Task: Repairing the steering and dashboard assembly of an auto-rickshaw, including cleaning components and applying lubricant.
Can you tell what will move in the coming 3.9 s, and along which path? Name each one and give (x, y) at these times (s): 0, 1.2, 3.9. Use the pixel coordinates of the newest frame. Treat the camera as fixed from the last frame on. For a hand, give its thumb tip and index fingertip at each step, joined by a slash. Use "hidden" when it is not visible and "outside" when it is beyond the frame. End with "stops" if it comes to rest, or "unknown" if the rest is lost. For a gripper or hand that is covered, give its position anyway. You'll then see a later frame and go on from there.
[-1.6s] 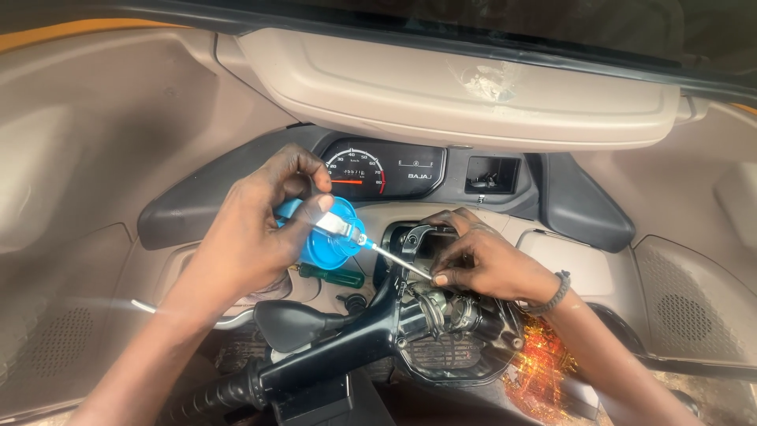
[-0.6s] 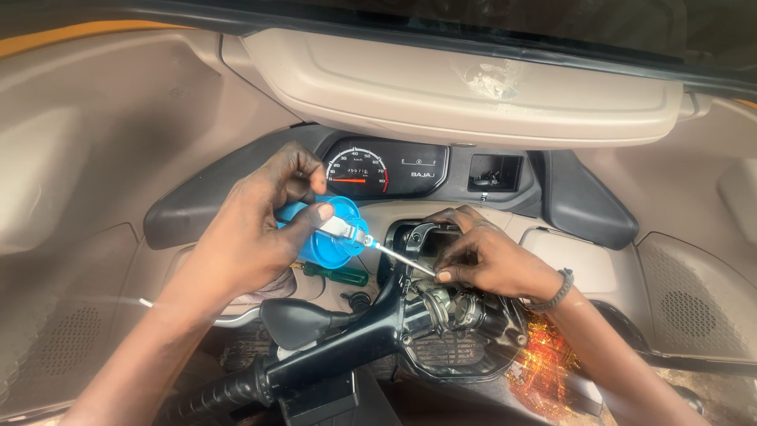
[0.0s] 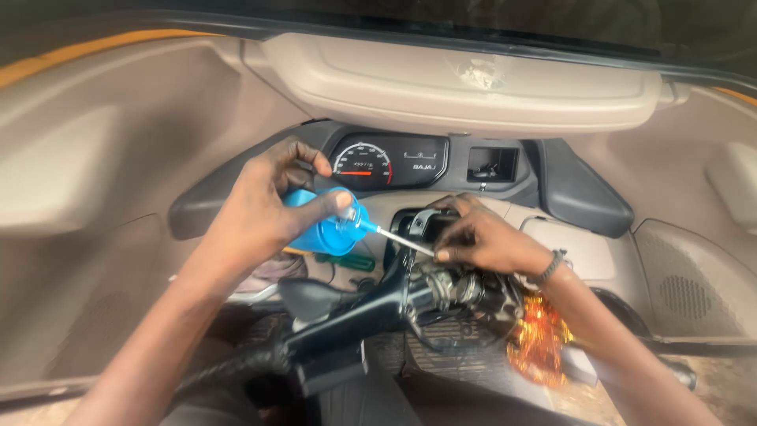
blue oil can: (330, 224) (341, 412) hidden
left hand: (341, 204)/(323, 186) outside/(346, 413) unknown
right hand: (438, 259)/(435, 250) (455, 359)/(465, 341) (450, 302)/(439, 291)

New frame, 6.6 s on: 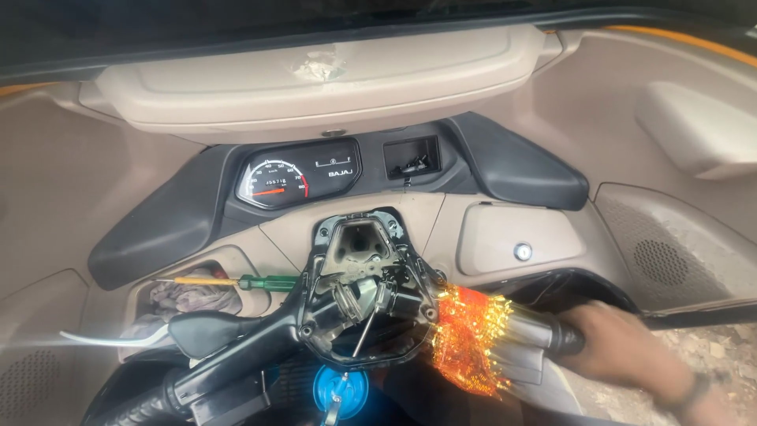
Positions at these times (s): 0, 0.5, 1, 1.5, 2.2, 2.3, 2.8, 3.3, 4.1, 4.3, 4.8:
blue oil can: hidden hidden (329, 401) (314, 393) (298, 400) (304, 398) (296, 389) (287, 386) (299, 380) (297, 371) (294, 370)
black handlebar assembly: (364, 296) (361, 295) (366, 297) (360, 285) (370, 294) (376, 302) (358, 285) (355, 288) (357, 316) (351, 344) (351, 344)
right hand: (553, 356)/(556, 323) (554, 366)/(560, 331) (542, 370)/(542, 314) (549, 323)/(536, 279) (549, 351)/(545, 298) (557, 372)/(538, 306) (535, 311)/(539, 294) (545, 325)/(546, 315) (559, 338)/(566, 321) (555, 402)/(588, 362) outside

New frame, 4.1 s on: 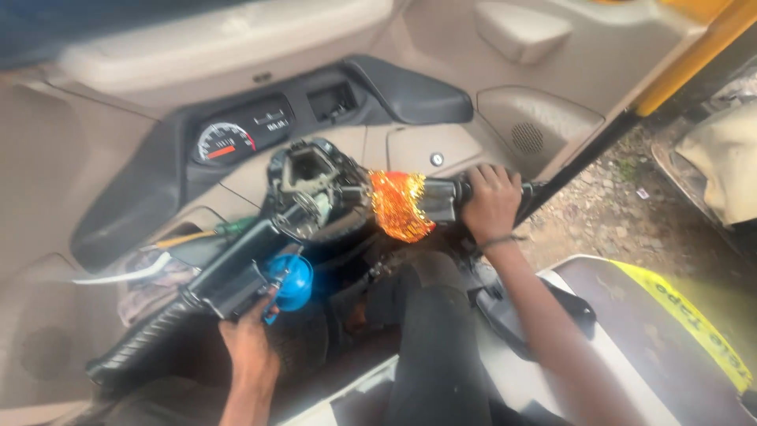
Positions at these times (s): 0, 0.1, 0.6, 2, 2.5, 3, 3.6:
blue oil can: (289, 283) (284, 277) (282, 277) (223, 348) (193, 356) (167, 331) (189, 338)
left hand: (270, 292)/(262, 287) (271, 290)/(261, 284) (264, 296)/(259, 290) (172, 381)/(180, 371) (120, 402)/(125, 387) (97, 396)/(102, 384) (117, 389)/(121, 376)
right hand: (466, 187)/(466, 173) (470, 221)/(479, 180) (543, 288)/(561, 274) (398, 223)/(378, 209) (363, 217)/(365, 207) (354, 221)/(363, 214) (340, 218)/(320, 213)

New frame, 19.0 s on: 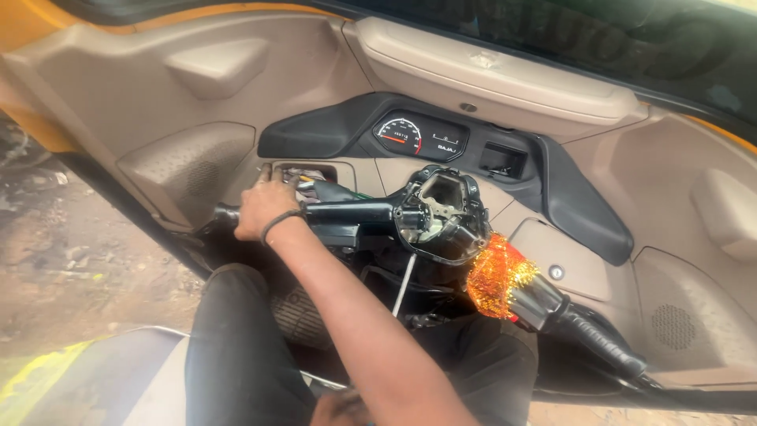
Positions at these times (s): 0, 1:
right hand: (242, 230)/(251, 196) (411, 268)/(407, 262)

